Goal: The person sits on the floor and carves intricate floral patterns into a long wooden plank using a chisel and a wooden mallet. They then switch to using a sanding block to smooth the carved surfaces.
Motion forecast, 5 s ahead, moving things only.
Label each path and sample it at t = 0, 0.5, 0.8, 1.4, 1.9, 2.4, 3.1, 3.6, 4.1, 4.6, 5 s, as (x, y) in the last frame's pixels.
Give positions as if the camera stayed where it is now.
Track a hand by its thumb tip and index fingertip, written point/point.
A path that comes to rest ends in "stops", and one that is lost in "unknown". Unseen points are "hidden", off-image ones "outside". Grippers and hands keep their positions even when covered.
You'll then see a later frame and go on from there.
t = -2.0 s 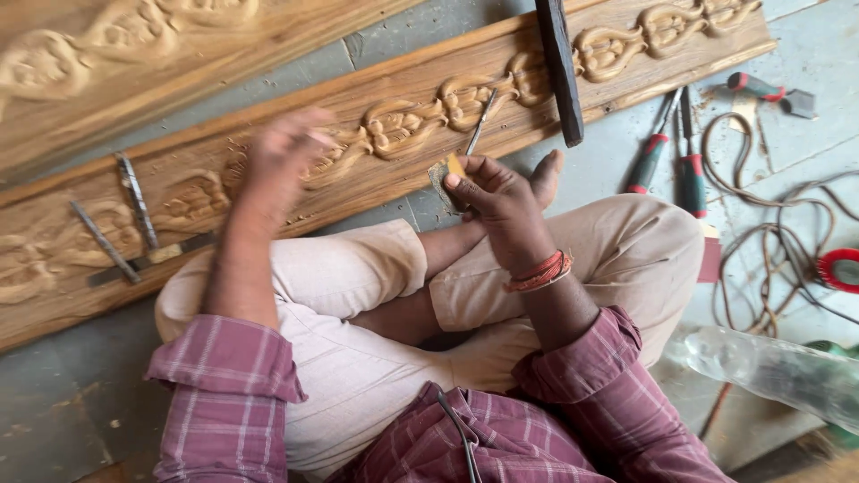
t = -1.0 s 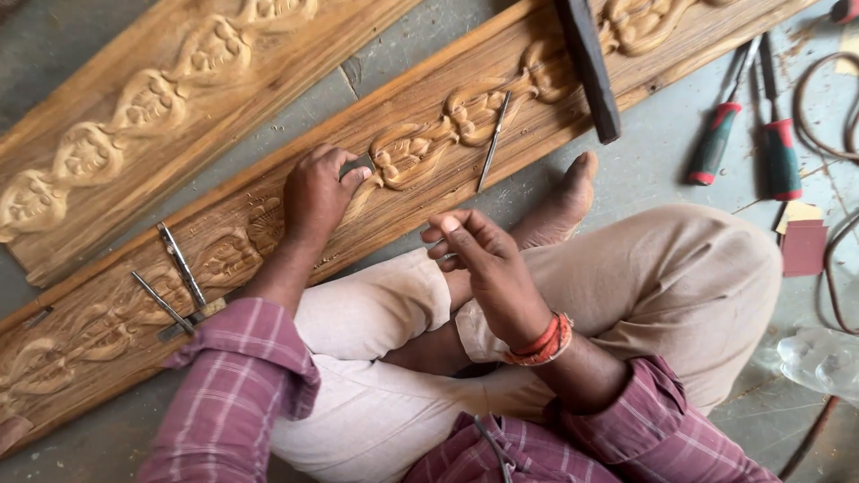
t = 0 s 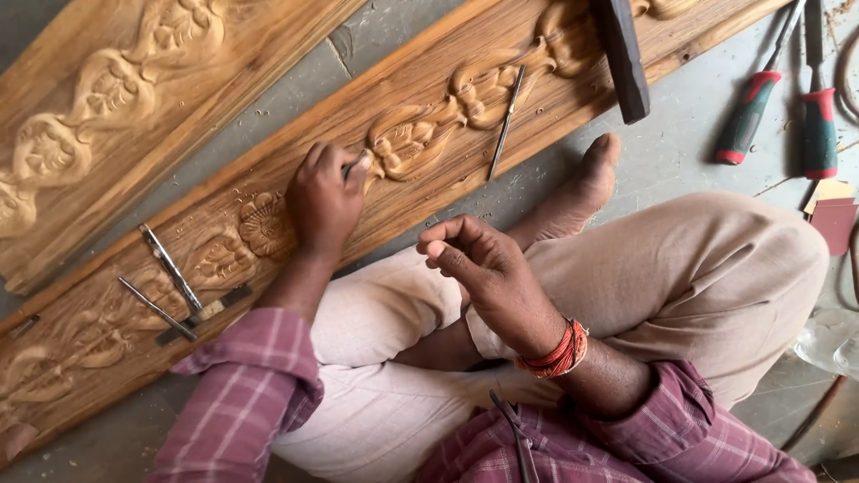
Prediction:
folded yellow sandpaper: (352, 169) (351, 161) (338, 145) (353, 161) (346, 172) (353, 183) (387, 169) (361, 192) (371, 201) (347, 222) (358, 209)
left hand: (359, 164)/(345, 165) (353, 155)/(339, 158) (338, 152)/(332, 143) (348, 166)/(351, 167) (344, 170)/(351, 162) (343, 185)/(345, 183) (366, 175)/(374, 165) (342, 197)/(353, 184) (341, 208)/(350, 203) (325, 221)/(342, 206) (334, 215)/(345, 203)
right hand: (436, 249)/(425, 244) (435, 254)/(426, 247) (431, 263)/(422, 257) (423, 269)/(415, 264) (424, 268)/(415, 263) (426, 271)/(416, 263) (421, 278)/(413, 272) (425, 275)/(417, 270) stops

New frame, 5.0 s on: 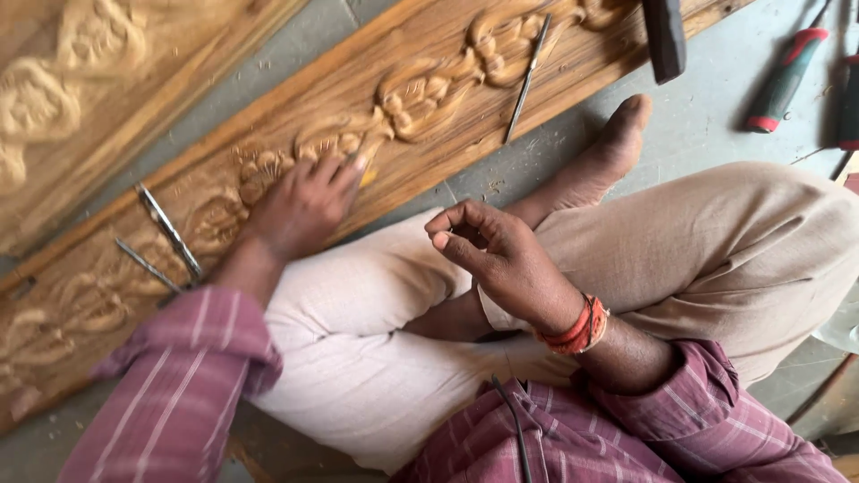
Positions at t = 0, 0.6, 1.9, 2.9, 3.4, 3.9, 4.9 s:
folded yellow sandpaper: (365, 176) (380, 163) (379, 166) (356, 208) (369, 193) (320, 211) (322, 197)
left hand: (340, 182)/(351, 169) (347, 169)/(364, 155) (358, 179)/(355, 165) (326, 214)/(328, 207) (349, 194)/(351, 182) (275, 215)/(304, 197) (129, 171)/(117, 152)
right hand: (432, 242)/(427, 236) (433, 243)/(429, 234) (431, 245)/(429, 236) (433, 248)/(430, 239) (433, 247)/(429, 236) (436, 238)/(433, 227) (335, 201)/(332, 193)

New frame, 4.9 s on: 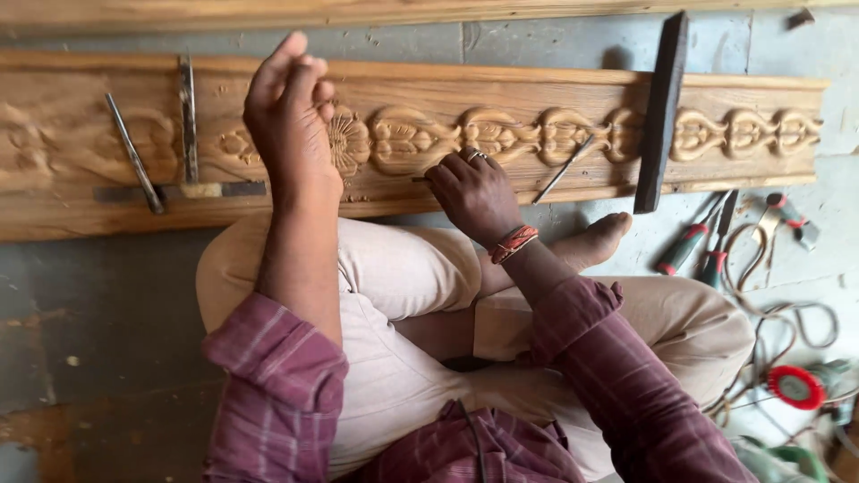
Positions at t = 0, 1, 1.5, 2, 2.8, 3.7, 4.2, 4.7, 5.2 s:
folded yellow sandpaper: (421, 178) (397, 178) (377, 176) (401, 177) (406, 174) (402, 164) (394, 161) (383, 143) (410, 174)
left hand: (309, 54)/(296, 30) (343, 46)/(353, 54) (338, 46)/(347, 56) (329, 43)/(337, 63) (342, 49)/(343, 65) (347, 51)/(350, 68) (355, 60)/(358, 76) (364, 59)/(369, 77) (365, 63)/(365, 78)
right hand: (430, 187)/(435, 180) (405, 175)/(410, 169) (403, 173)/(406, 164) (392, 171)/(401, 157) (389, 173)/(401, 158) (397, 172)/(411, 150) (396, 177)/(403, 145) (395, 158)/(397, 129) (426, 176)/(413, 168)

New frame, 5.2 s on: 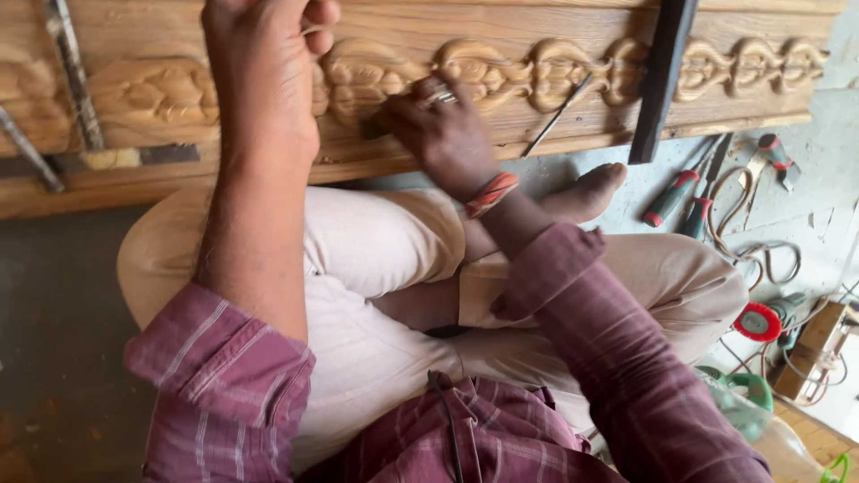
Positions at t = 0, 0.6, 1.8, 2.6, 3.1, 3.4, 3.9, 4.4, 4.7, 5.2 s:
folded yellow sandpaper: (376, 125) (364, 121) (449, 62) (358, 78) (391, 98) (404, 91) (584, 140) (562, 184) stops
flat steel chisel with tape band: (111, 158) (111, 158) (111, 158) (111, 158) (111, 158) (111, 158) (111, 158) (168, 161) (171, 167) (502, 140)
left hand: outside outside outside outside outside outside (269, 62)/(268, 60) (194, 201)/(186, 174) (190, 212)/(178, 184) (351, 81)/(309, 57)
right hand: (396, 128)/(379, 117) (379, 114)/(361, 112) (458, 79)/(448, 67) (386, 92)/(374, 80) (391, 95)/(372, 87) (397, 114)/(389, 103) (590, 139)/(588, 133) (608, 136)/(611, 125) (602, 138)/(604, 127) (518, 174)/(529, 117)

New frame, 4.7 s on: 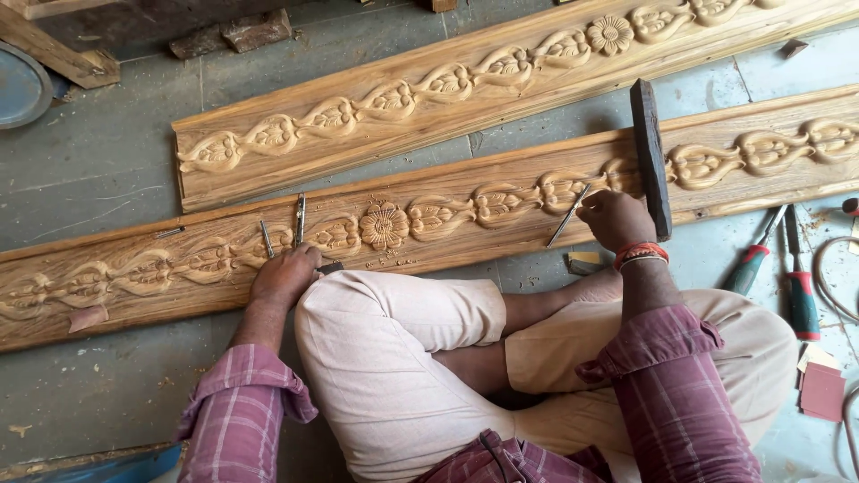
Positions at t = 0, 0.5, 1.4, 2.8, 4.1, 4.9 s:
flat steel chisel with tape band: (319, 271) (497, 222) (496, 143) (473, 174) (500, 165) (435, 173)
left hand: (318, 279)/(316, 265) (367, 183)/(356, 181) (329, 136)/(329, 133) (319, 139)/(313, 133) stops
right hand: (579, 211)/(585, 206) (488, 229)/(488, 196) (470, 145)/(477, 151) (446, 186)/(454, 166) (468, 179)/(464, 179) (413, 179)/(409, 174)

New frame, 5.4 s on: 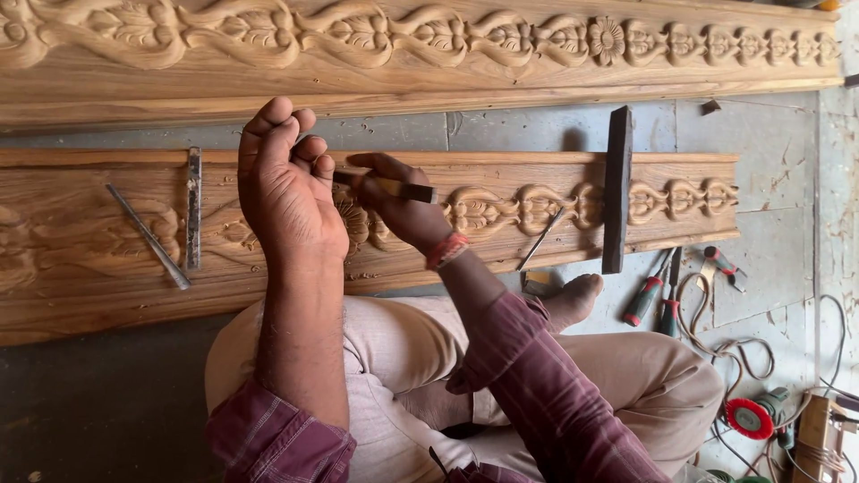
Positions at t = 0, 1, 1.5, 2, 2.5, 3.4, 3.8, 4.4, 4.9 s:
flat steel chisel with tape band: (384, 185) (417, 162) (488, 156) (521, 154) (421, 165) (491, 182) (428, 174) (428, 177) (476, 241)
left hand: (290, 122)/(282, 106) (285, 119)/(278, 103) (293, 122)/(286, 104) (294, 122)/(288, 105) (308, 119)/(301, 103) (301, 125)/(294, 107) (303, 123)/(296, 103) (298, 124)/(291, 104) (303, 126)/(297, 108)
right hand: (365, 179)/(357, 164) (397, 167)/(397, 160) (460, 157)/(457, 152) (495, 149)/(491, 148) (406, 159)/(402, 160) (459, 182)/(456, 174) (403, 173)/(401, 169) (409, 174)/(409, 171) (443, 238)/(438, 236)

